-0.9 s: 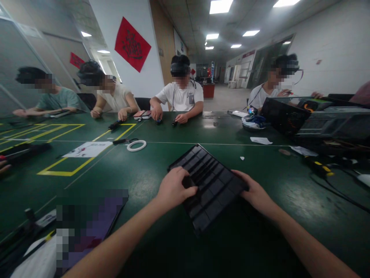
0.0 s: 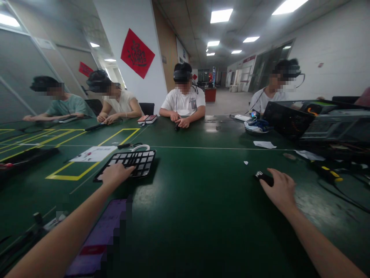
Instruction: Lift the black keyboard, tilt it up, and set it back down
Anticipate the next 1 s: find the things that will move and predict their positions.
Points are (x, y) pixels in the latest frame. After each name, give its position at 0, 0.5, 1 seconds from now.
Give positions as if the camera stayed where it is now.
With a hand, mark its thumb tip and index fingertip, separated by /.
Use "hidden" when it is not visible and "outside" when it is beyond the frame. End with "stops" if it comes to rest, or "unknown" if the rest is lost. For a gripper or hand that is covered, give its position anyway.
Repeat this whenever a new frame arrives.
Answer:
left hand: (136, 165)/(126, 172) (129, 163)/(128, 166) (145, 183)/(147, 184)

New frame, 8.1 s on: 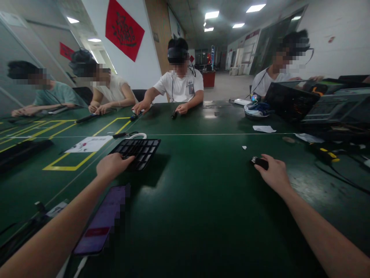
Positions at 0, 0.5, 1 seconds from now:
black keyboard-like grid panel: (134, 154) (118, 160) (119, 161)
left hand: (138, 156)/(125, 166) (129, 160)/(113, 169) (101, 180)/(96, 178)

